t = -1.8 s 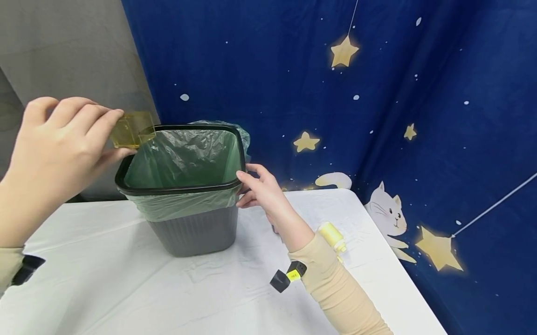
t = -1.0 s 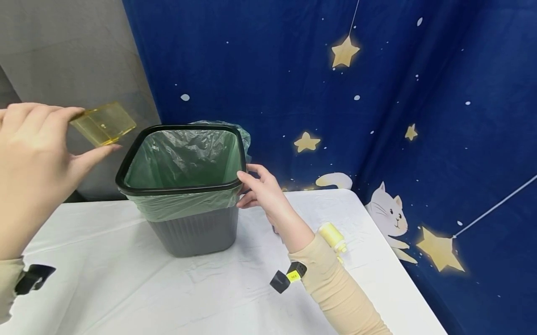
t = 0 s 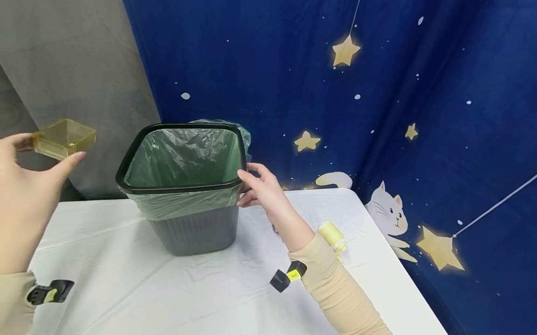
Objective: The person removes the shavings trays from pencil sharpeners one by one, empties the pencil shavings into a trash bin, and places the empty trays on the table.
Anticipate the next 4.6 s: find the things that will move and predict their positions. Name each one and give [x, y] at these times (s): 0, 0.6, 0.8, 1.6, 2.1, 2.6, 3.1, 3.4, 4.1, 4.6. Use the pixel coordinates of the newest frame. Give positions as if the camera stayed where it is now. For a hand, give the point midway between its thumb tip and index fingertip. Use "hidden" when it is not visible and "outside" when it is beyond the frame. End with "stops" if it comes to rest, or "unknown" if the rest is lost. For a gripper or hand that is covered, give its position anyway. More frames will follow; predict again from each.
clear yellow shavings tray: [65, 139] [66, 155] [68, 162] [79, 185] [85, 196] [93, 206] [101, 216] [104, 222] [107, 234] [108, 241]
left hand: [46, 146] [46, 162] [48, 168] [63, 190] [69, 199] [77, 210] [86, 223] [89, 230] [90, 241] [93, 246]

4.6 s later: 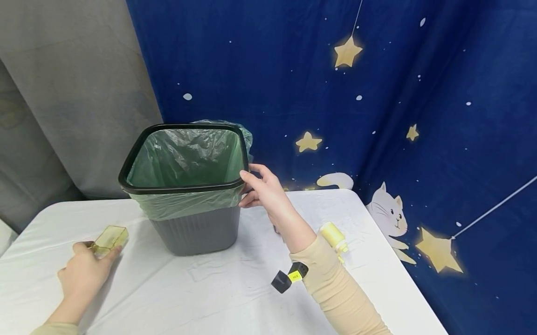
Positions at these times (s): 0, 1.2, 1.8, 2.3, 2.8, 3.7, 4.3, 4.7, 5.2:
left hand: [95, 246] [100, 255] [99, 257] [100, 259] [98, 252] [109, 236] [136, 239] [157, 243] [182, 244]
right hand: [239, 168] [239, 168] [238, 169] [239, 168] [248, 168] [278, 176] [287, 192] [287, 200] [284, 207]

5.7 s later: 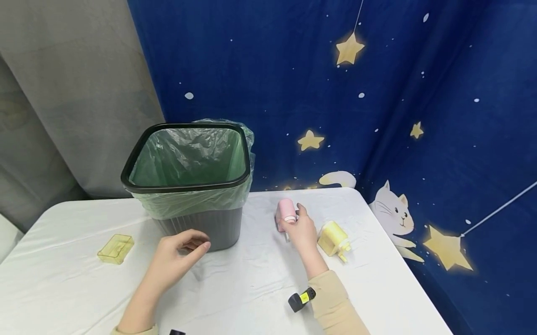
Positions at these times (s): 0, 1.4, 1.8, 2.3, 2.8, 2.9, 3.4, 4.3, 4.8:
pink pencil sharpener: [285, 213] [284, 215] [285, 211] [288, 208] [284, 213] [284, 215] [280, 225] [273, 233] [272, 239]
clear pink shavings tray: hidden hidden hidden [272, 212] [268, 221] [267, 223] [265, 230] [257, 243] [253, 250]
left hand: [203, 243] [215, 245] [218, 244] [222, 239] [223, 233] [223, 233] [225, 231] [247, 246] [253, 251]
right hand: [285, 212] [284, 220] [287, 216] [288, 212] [288, 218] [288, 219] [287, 227] [280, 242] [276, 249]

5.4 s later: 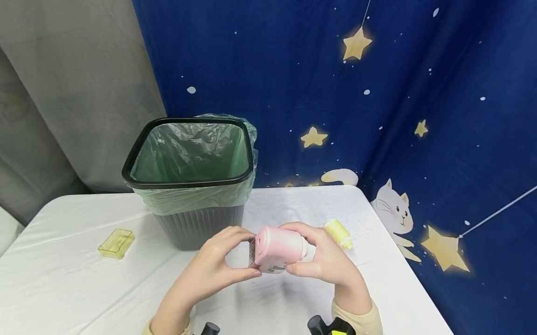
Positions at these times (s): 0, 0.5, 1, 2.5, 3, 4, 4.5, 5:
pink pencil sharpener: [279, 248] [279, 250] [279, 251] [312, 220] [323, 208] [313, 208] [310, 210] [309, 214]
clear pink shavings tray: [253, 252] [252, 254] [251, 255] [222, 230] [208, 227] [194, 227] [183, 225] [179, 225]
left hand: [255, 258] [254, 261] [253, 262] [205, 237] [192, 234] [176, 235] [167, 235] [163, 234]
right hand: [277, 251] [277, 253] [277, 254] [313, 223] [323, 213] [312, 214] [309, 217] [307, 220]

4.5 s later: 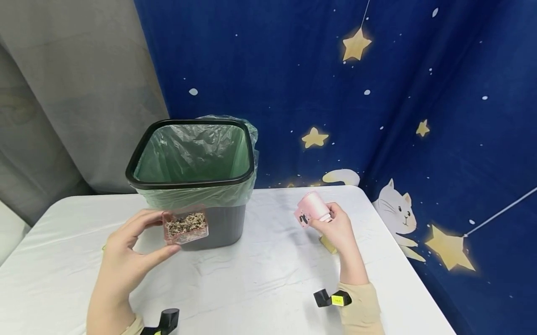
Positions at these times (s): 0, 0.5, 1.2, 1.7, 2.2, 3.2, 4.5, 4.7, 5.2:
pink pencil sharpener: [312, 210] [311, 214] [305, 218] [303, 222] [302, 224] stops
clear pink shavings tray: [185, 225] [182, 225] [179, 224] [177, 224] [173, 224] [169, 222] [141, 190] [139, 184] [135, 172]
left hand: [169, 234] [166, 233] [162, 233] [161, 232] [156, 233] [150, 231] [122, 198] [119, 190] [114, 176]
right hand: [311, 217] [309, 220] [303, 223] [301, 226] [300, 228] [304, 220] [299, 181] [297, 177] [292, 168]

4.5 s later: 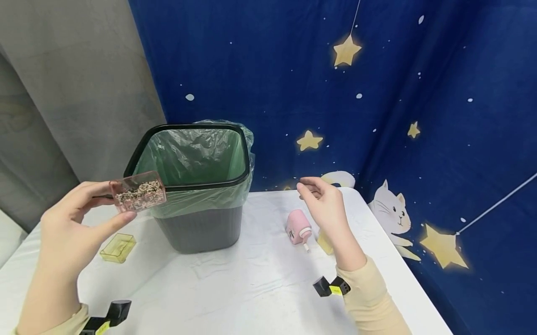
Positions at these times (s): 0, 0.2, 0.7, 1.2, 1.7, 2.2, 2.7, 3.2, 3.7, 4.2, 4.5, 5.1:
clear pink shavings tray: [138, 193] [136, 187] [132, 176] [130, 164] [130, 156] [132, 154] [137, 150] [139, 148] [141, 144] [140, 139] [139, 133] [139, 121]
left hand: [120, 201] [117, 193] [112, 180] [111, 168] [111, 161] [112, 157] [117, 154] [119, 153] [122, 149] [120, 145] [119, 139] [119, 123]
right hand: [294, 183] [292, 178] [287, 169] [281, 161] [268, 160] [257, 163] [245, 166] [240, 167] stops

